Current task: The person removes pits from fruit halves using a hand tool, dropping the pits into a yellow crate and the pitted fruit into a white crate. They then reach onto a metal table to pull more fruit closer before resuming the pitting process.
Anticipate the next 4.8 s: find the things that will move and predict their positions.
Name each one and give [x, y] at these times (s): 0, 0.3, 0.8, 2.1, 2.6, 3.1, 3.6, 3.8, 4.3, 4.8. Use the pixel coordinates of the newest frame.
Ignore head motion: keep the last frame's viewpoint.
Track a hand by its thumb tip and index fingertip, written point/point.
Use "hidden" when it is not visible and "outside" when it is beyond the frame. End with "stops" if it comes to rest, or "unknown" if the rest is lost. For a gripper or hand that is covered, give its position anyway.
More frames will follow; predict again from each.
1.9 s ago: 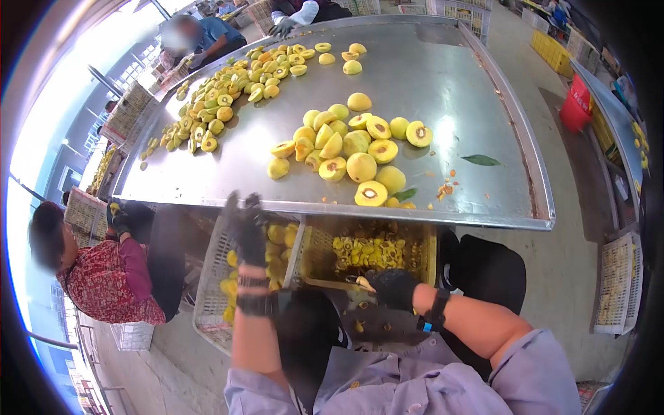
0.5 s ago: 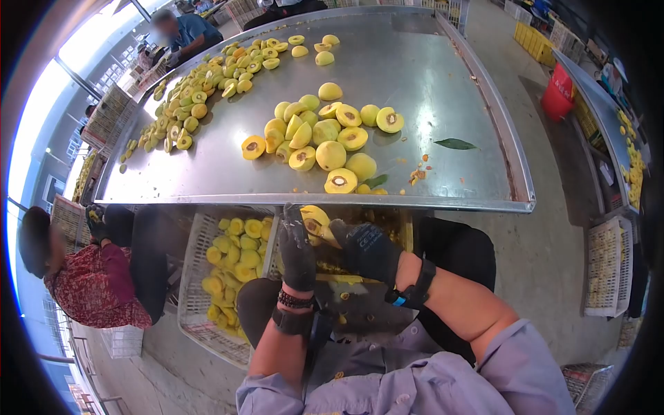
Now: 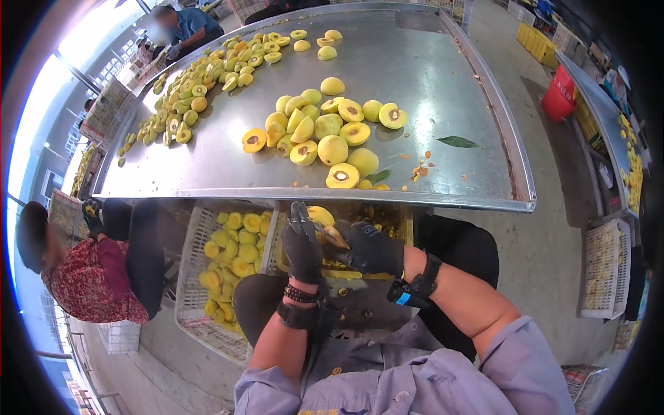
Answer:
wooden-handled pitting tool: [333, 236] [336, 232] [336, 237] [311, 270] [318, 254] [325, 228] [292, 223] [293, 233] [307, 232] [315, 242]
orange-yellow peach half: [254, 140] [254, 140] [254, 140] [254, 140] [254, 140] [253, 143] [265, 222] [264, 237] [285, 230] [298, 238]
left hand: [306, 217]/[301, 203] [308, 220]/[299, 202] [316, 217]/[310, 200] [186, 252]/[194, 236] [236, 137]/[228, 133] [256, 142]/[242, 143] [274, 232]/[275, 212] [236, 235]/[258, 219] [264, 231]/[275, 211] [275, 229]/[287, 216]
right hand: [340, 255]/[332, 231] [347, 253]/[343, 227] [331, 255]/[325, 250] [317, 284]/[308, 272] [331, 267]/[321, 249] [320, 239]/[321, 220] [284, 240]/[272, 219] [287, 247]/[289, 229] [313, 249]/[313, 227] [313, 261]/[309, 245]

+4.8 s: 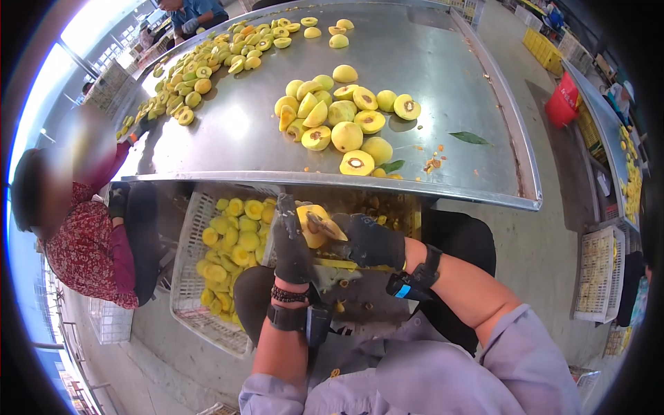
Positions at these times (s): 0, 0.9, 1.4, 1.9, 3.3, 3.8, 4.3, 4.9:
wooden-handled pitting tool: [331, 229] [331, 229] [337, 232] [343, 237] [380, 177] [371, 182] [366, 189] [348, 207]
orange-yellow peach half: [312, 224] [317, 215] [322, 217] [330, 213] hidden hidden hidden hidden
yellow peach half: [316, 138] [316, 138] [316, 138] [316, 138] [342, 190] [342, 196] [343, 206] [329, 201]
left hand: [290, 214]/[301, 201] [310, 220]/[300, 202] [308, 213]/[313, 204] [320, 212]/[317, 204] [357, 205]/[352, 173] [356, 215]/[347, 185] [358, 222]/[348, 186] [318, 200]/[324, 177]
right hand: [329, 249]/[325, 232] [331, 246]/[332, 227] [334, 253]/[330, 236] [340, 255]/[334, 254] [369, 190]/[376, 169] [362, 199]/[354, 192] [358, 209]/[356, 190] [351, 225]/[354, 198]

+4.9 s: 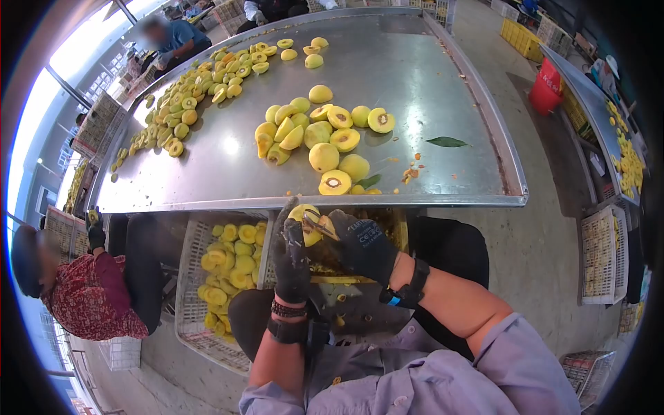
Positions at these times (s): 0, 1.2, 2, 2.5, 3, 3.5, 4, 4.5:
wooden-handled pitting tool: [326, 227] [327, 244] [328, 251] [340, 258] [335, 262] [356, 207] [323, 204] [312, 216]
yellow peach half: [305, 223] [314, 233] [320, 231] hidden hidden hidden hidden hidden
yellow peach half: [292, 137] [292, 137] [292, 137] [292, 137] [293, 137] [287, 148] [293, 210] [274, 214]
left hand: [292, 224]/[297, 202] [299, 234]/[295, 218] [307, 227]/[310, 220] [197, 248]/[182, 250] [287, 149]/[284, 128] [289, 157]/[279, 141] [291, 233]/[290, 213] [260, 223]/[269, 203]
right hand: [330, 244]/[330, 218] [325, 262]/[321, 245] [326, 268]/[325, 270] [342, 273]/[345, 255] [346, 275]/[339, 255] [343, 215]/[347, 195] [311, 220]/[307, 205] [315, 234]/[319, 205]

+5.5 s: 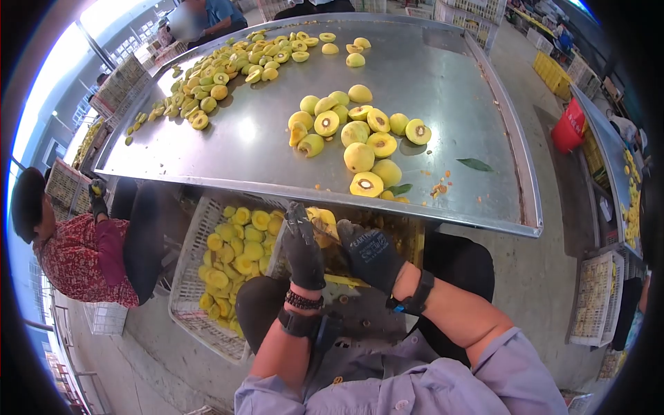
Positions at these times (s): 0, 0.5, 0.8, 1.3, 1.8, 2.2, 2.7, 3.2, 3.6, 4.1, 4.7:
wooden-handled pitting tool: [332, 234] [346, 248] [353, 249] [359, 266] [360, 270] [367, 254] [426, 181] [445, 185] [484, 184] [427, 192] [354, 227]
yellow peach half: [322, 225] [335, 227] [342, 225] hidden hidden hidden hidden hidden hidden hidden hidden
yellow peach half: [357, 158] [357, 158] [357, 158] [357, 158] [358, 152] [331, 146] [391, 183] [378, 174] [438, 172] [398, 191] [340, 214]
large yellow peach half: hidden hidden hidden hidden hidden [346, 148] [414, 181] [426, 184] [430, 186] stops
left hand: [306, 222]/[299, 203] [320, 221]/[317, 206] [334, 225]/[326, 206] [241, 210]/[229, 201] [376, 152]/[350, 140] [314, 124]/[338, 130] [400, 184]/[394, 159] [374, 151]/[378, 153] [419, 176]/[417, 166] [416, 208]/[415, 169] [335, 218]/[330, 193]
right hand: [347, 246]/[345, 230] [351, 262]/[345, 243] [350, 265]/[342, 263] [373, 280]/[370, 277] [369, 282]/[368, 276] [369, 268]/[364, 249] [408, 201]/[416, 169] [429, 194]/[424, 175] [477, 181]/[465, 163] [417, 200]/[425, 174] [360, 243]/[358, 222]

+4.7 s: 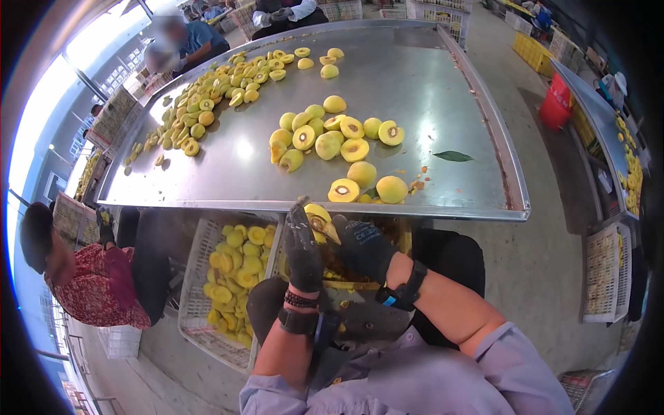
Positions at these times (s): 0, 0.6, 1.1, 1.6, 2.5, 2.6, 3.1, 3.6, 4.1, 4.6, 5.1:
wooden-handled pitting tool: [330, 231] [328, 242] [328, 248] [327, 253] [357, 266] [364, 256] [380, 192] [331, 233] [322, 244] [326, 245] [328, 248]
yellow peach half: [316, 221] [315, 233] [319, 233] [319, 236] hidden hidden hidden hidden hidden hidden hidden
yellow peach half: [343, 191] [343, 191] [343, 191] [343, 191] [343, 191] [347, 187] [357, 194] [309, 232] [309, 239] [314, 239] [317, 234]
left hand: [310, 225]/[303, 202] [306, 236]/[302, 218] [305, 224]/[311, 221] [306, 234]/[303, 217] [331, 191]/[316, 178] [355, 189]/[332, 176] [339, 191]/[344, 176] [309, 236]/[298, 211] [291, 233]/[297, 218] [302, 234]/[300, 222] [308, 235]/[305, 221]
right hand: [338, 245]/[334, 227] [331, 266]/[322, 250] [329, 261]/[329, 248] [322, 268]/[314, 258] [362, 277]/[359, 264] [365, 272]/[364, 253] [365, 199]/[366, 192] [332, 249]/[334, 225] [326, 259]/[326, 238] [323, 263]/[320, 249] [329, 267]/[322, 253]

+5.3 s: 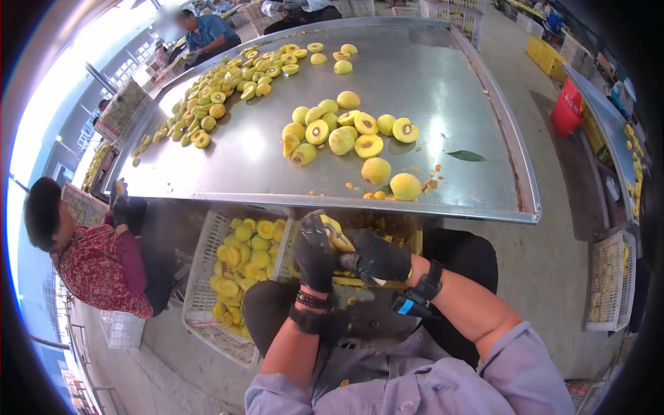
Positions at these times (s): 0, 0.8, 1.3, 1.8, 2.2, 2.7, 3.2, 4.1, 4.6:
wooden-handled pitting tool: [341, 243] [341, 252] [365, 266] [364, 270] [374, 254] [368, 203] [316, 222] [308, 229] [308, 231]
yellow peach half: [368, 145] [368, 145] [368, 145] [372, 144] [348, 147] [336, 206] [286, 212] [298, 220] [302, 221]
left hand: [320, 225]/[319, 213] [316, 228]/[319, 219] [237, 222]/[221, 219] [390, 152]/[370, 132] [361, 147]/[355, 145] [350, 228]/[331, 193] [279, 217]/[277, 201] [286, 224]/[280, 207] [290, 222]/[284, 208]
right hand: [343, 263]/[330, 248] [336, 268]/[335, 268] [366, 276]/[366, 266] [377, 285]/[371, 274] [380, 267]/[377, 254] [351, 222]/[347, 205] [317, 236]/[317, 209] [310, 244]/[307, 227] [304, 252]/[299, 240]

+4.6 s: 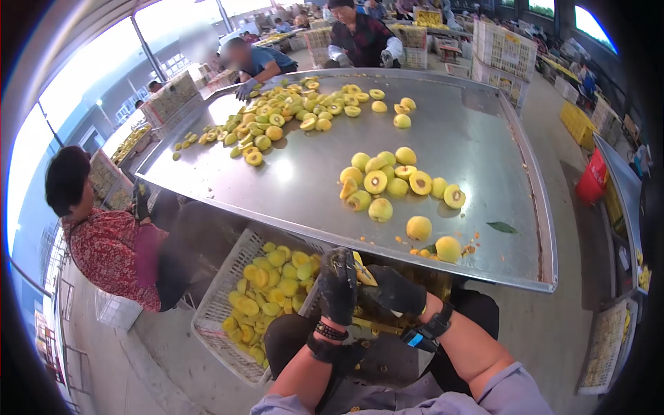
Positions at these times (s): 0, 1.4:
wooden-handled pitting tool: [364, 275] [377, 299]
yellow peach half: [357, 265] [372, 279]
left hand: [348, 263]/[344, 249] [360, 269]/[363, 268]
right hand: [358, 294]/[353, 282] [374, 310]/[372, 313]

